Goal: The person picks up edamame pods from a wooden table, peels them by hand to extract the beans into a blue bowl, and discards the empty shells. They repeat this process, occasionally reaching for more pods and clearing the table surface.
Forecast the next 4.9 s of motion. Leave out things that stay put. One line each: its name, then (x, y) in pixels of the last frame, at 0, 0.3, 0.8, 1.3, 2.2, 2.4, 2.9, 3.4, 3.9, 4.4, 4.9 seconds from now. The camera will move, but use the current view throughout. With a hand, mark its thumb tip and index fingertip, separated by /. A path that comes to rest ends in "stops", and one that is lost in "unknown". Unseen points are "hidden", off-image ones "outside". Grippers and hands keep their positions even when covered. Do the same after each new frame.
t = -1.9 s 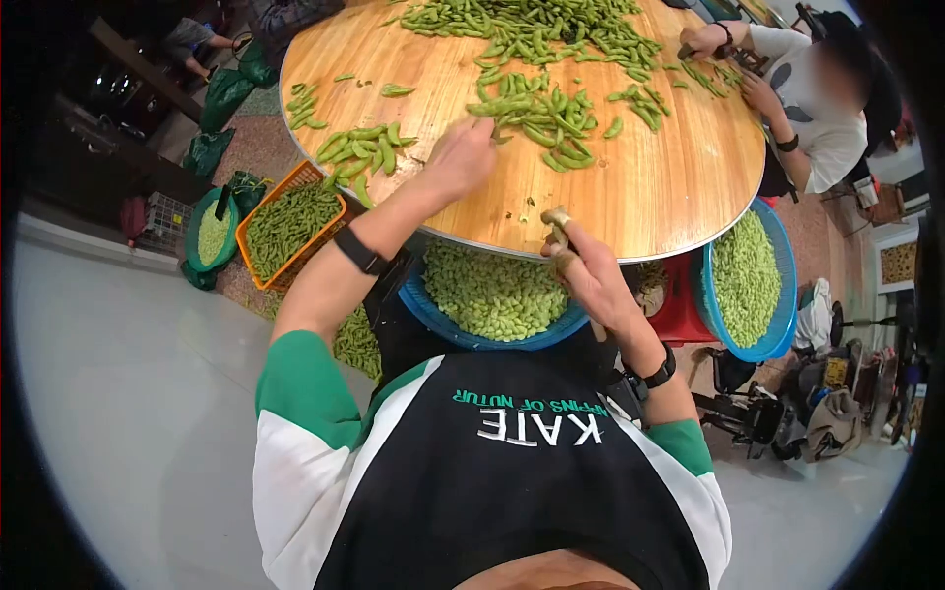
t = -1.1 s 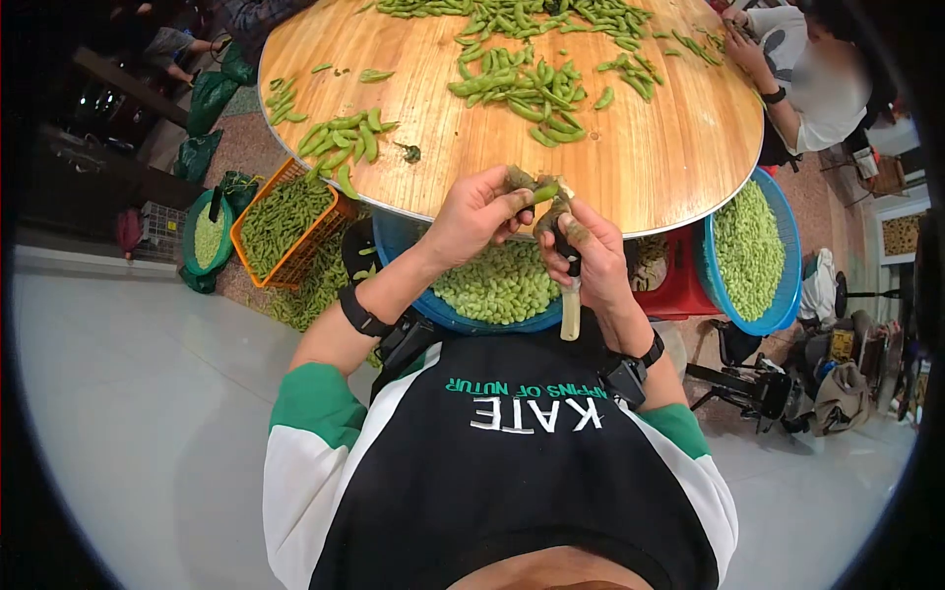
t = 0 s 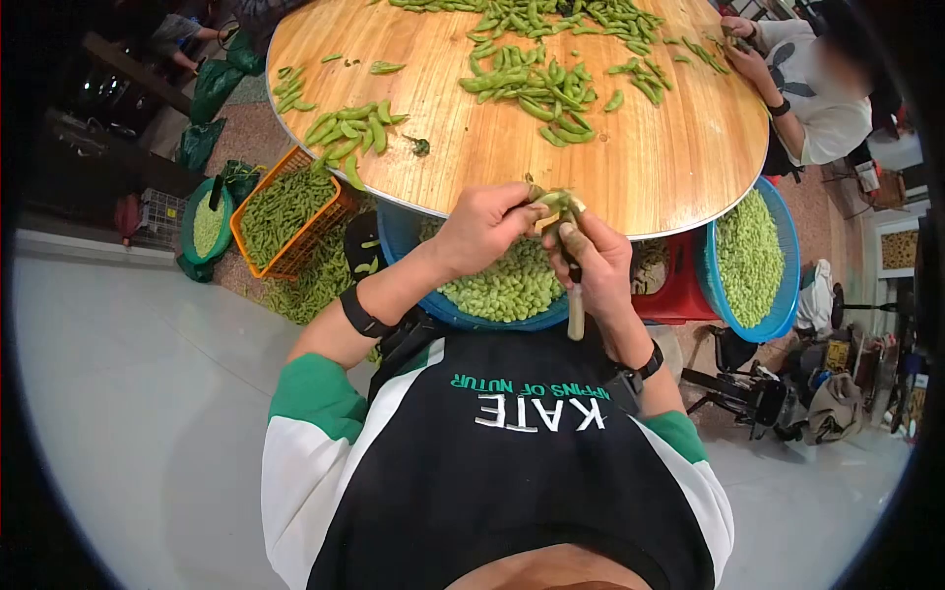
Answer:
small knife with a cream handle: (573, 280) (587, 240) (584, 241) (565, 259) (556, 270) (569, 276) (571, 277) (570, 284) (569, 285) (578, 299) (578, 303)
green edamame pod: hidden hidden hidden hidden hidden hidden (555, 191) (553, 196) (555, 199) (545, 210) (559, 205)
left hand: (540, 214)/(529, 224) (536, 227)/(529, 223) (535, 233)/(529, 226) (537, 225)/(536, 222) (434, 118)/(442, 104) (472, 85)/(479, 73) (539, 195)/(539, 196) (539, 205)/(544, 198) (537, 201)/(543, 196) (533, 220)/(527, 210) (543, 215)/(542, 208)
right hand: (563, 233)/(554, 215) (560, 221)/(577, 195) (561, 227)/(569, 210) (552, 248)/(559, 232) (529, 269)/(529, 258) (532, 260)/(531, 243) (577, 207)/(555, 189) (571, 225)/(548, 194) (569, 221)/(547, 192) (578, 220)/(557, 213) (580, 224)/(555, 204)

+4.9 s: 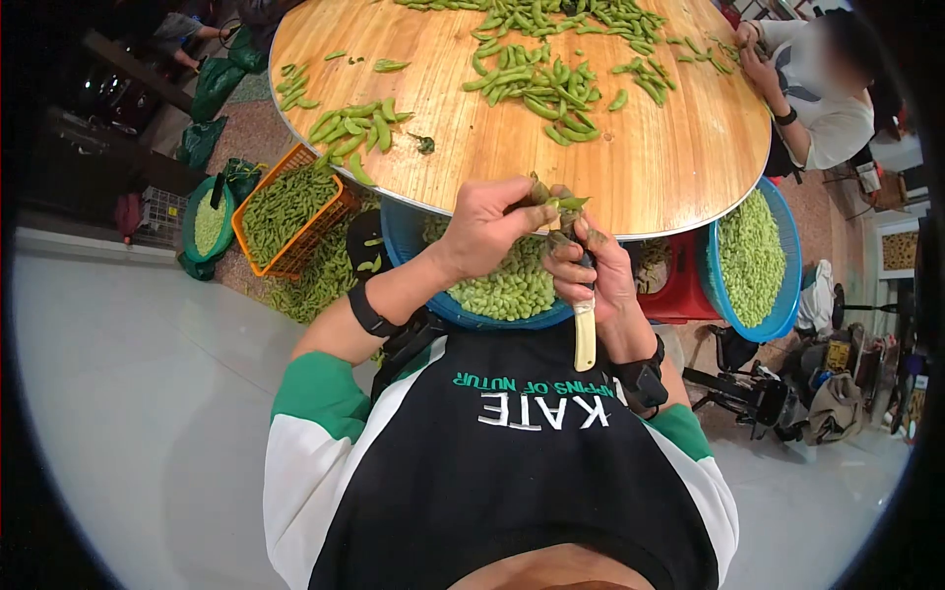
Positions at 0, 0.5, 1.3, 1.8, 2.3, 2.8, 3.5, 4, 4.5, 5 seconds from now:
small knife with a cream handle: (583, 301) (580, 280) (586, 279) (586, 283) (585, 283) (585, 276) (582, 284) (610, 273) (599, 252) (579, 265)
green edamame pod: (565, 204) (552, 210) (562, 204) (565, 216) (564, 222) (560, 222) (554, 219) hidden hidden hidden
green edamame pod: (477, 84) (477, 84) (477, 84) (477, 84) (477, 84) (477, 84) (477, 84) (477, 84) (515, 122) (556, 170)
left hand: (549, 213)/(548, 206) (552, 205)/(556, 206) (542, 221)/(549, 218) (546, 232)/(545, 237) (548, 244)/(538, 233) (548, 239)/(553, 234) (550, 215)/(552, 211) (342, 140)/(344, 129) (472, 75)/(467, 70) (538, 179)/(539, 182)
right hand: (586, 222)/(561, 202) (568, 228)/(548, 207) (579, 220)/(563, 201) (568, 229)/(560, 228) (568, 236)/(562, 233) (562, 244)/(567, 241) (567, 235)/(557, 227) (613, 219)/(601, 194) (599, 199)/(583, 186) (575, 200)/(553, 186)

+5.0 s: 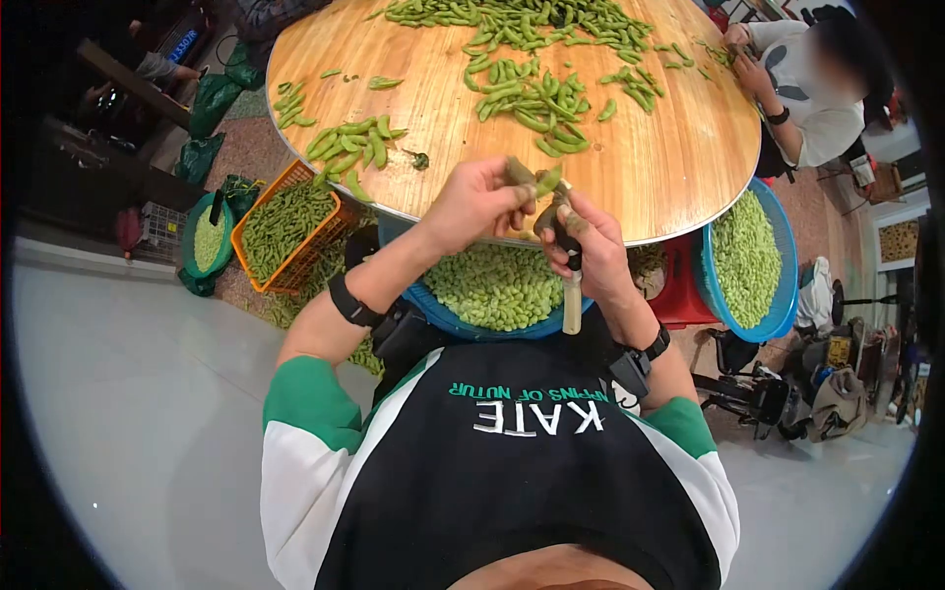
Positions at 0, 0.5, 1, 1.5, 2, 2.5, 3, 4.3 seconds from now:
small knife with a cream handle: (571, 273) (571, 276) (582, 280) (584, 296) (577, 296) (582, 237) (574, 242) (581, 252)
green edamame pod: (546, 181) (548, 189) (558, 199) (559, 204) (561, 198) (549, 216) (538, 238) (537, 237)
left hand: (528, 191)/(530, 194) (533, 200)/(531, 204) (534, 199)/(542, 198) (533, 218)/(534, 208) (542, 196)/(544, 211) (535, 217)/(539, 215) (530, 235)/(527, 236) (530, 245)/(536, 231)
right hand: (565, 210)/(544, 198) (569, 217)/(547, 208) (579, 215)/(554, 198) (581, 218)/(569, 217) (585, 220)/(558, 203) (553, 223)/(575, 188) (555, 231)/(561, 208) (557, 241)/(563, 229)

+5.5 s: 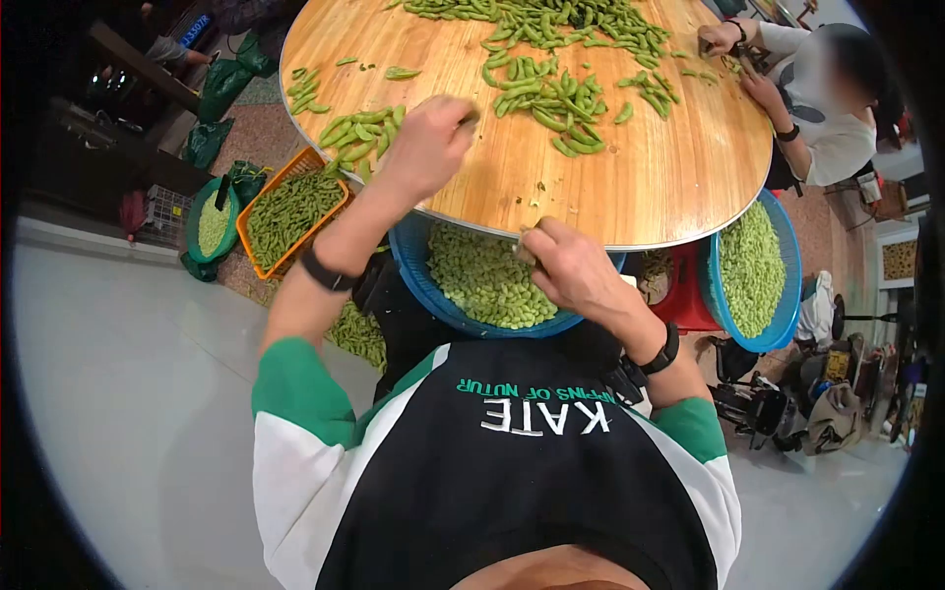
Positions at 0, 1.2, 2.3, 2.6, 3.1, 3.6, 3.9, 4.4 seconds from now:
green edamame pod: hidden (579, 190) (571, 200) (561, 207) (565, 214) (552, 226) (549, 232) (559, 237)
left hand: (472, 126)/(473, 113) (564, 197)/(561, 198) (551, 209)/(546, 220) (537, 199)/(547, 219) (546, 235)/(537, 230) (540, 229)/(542, 245) (535, 239)/(548, 242) (556, 250)/(554, 248)
right hand: (540, 267)/(534, 247) (593, 216)/(570, 191) (592, 220)/(574, 222) (586, 226)/(570, 230) (581, 213)/(573, 209) (570, 226)/(562, 220) (568, 224)/(562, 221) (575, 227)/(571, 227)

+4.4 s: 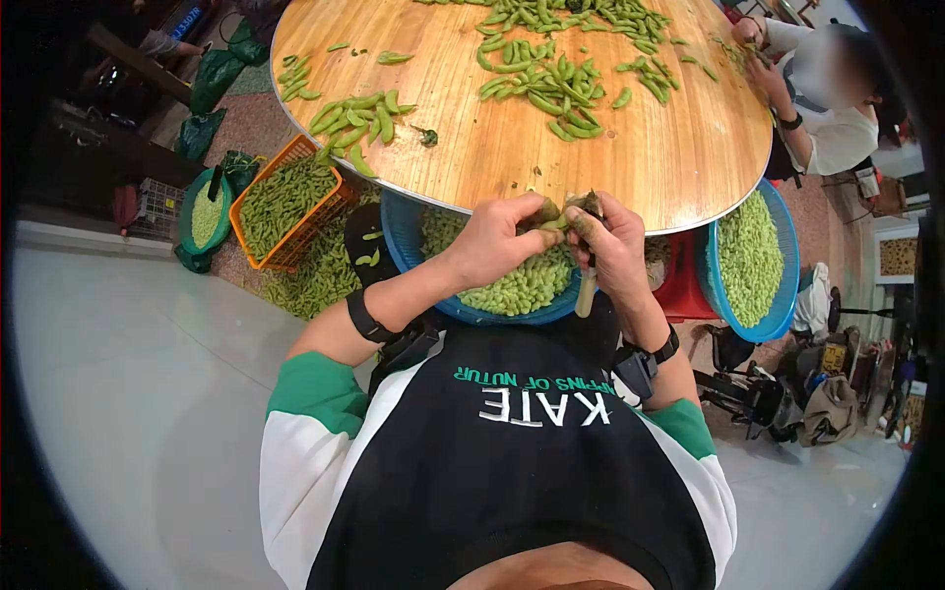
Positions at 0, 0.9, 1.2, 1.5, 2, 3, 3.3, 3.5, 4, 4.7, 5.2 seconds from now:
small knife with a cream handle: (589, 271) (577, 289) (580, 292) (578, 287) (586, 292) (591, 268) (592, 266) (597, 267) (598, 269) (583, 266) (572, 269)
green edamame pod: (555, 223) (552, 221) (554, 220) (556, 221) (557, 225) (536, 249) (543, 239) (536, 224) hidden hidden hidden
left hand: (553, 236)/(550, 234) (549, 227)/(553, 225) (551, 225)/(555, 222) (550, 227)/(553, 222) (544, 225)/(555, 220) (541, 234)/(548, 240) (533, 248)/(552, 231) (523, 235)/(547, 206) (372, 119)/(381, 94) (480, 107)/(478, 99) (545, 177)/(540, 176)
right hand: (572, 213)/(569, 212) (568, 236)/(548, 214) (574, 239)/(549, 222) (567, 236)/(550, 216) (577, 238)/(546, 227) (558, 246)/(566, 231) (561, 239)/(565, 223) (575, 243)/(570, 230) (589, 228)/(576, 205) (589, 200)/(571, 176) (579, 198)/(556, 181)

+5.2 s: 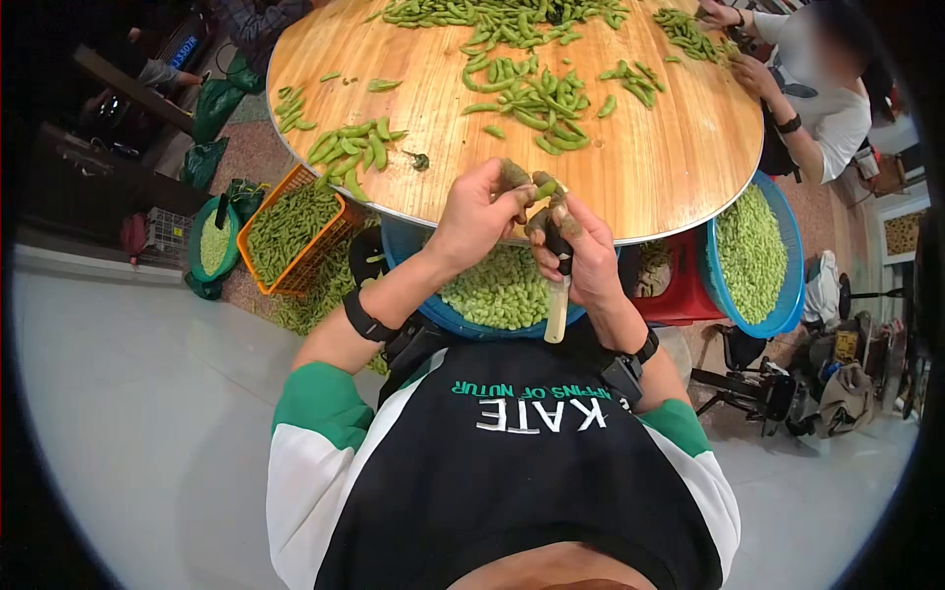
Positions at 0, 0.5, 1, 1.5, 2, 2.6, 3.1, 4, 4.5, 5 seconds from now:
small knife with a cream handle: (561, 280) (564, 288) (564, 286) (569, 292) (568, 299) (564, 304) (561, 285) (568, 253) (575, 253) (595, 251)
green edamame pod: (542, 190) (542, 198) (543, 199) (546, 208) (545, 207) (545, 204) (542, 217) (298, 440) (346, 311) (380, 239)
left hand: (530, 192)/(526, 192) (528, 208)/(535, 208) (526, 209)/(523, 214) (526, 213)/(533, 211) (519, 223)/(512, 222) (521, 221)/(520, 214) (529, 229)/(527, 232) (229, 316)/(256, 334) (204, 505)/(217, 522) (312, 244)/(308, 240)
right hand: (563, 211)/(541, 196) (565, 219)/(540, 196) (560, 220)/(536, 198) (570, 221)/(546, 222) (566, 217)/(552, 220) (567, 215)/(538, 194) (548, 237)/(542, 212) (549, 255)/(543, 241) (550, 252)/(542, 236) (600, 207)/(588, 201)

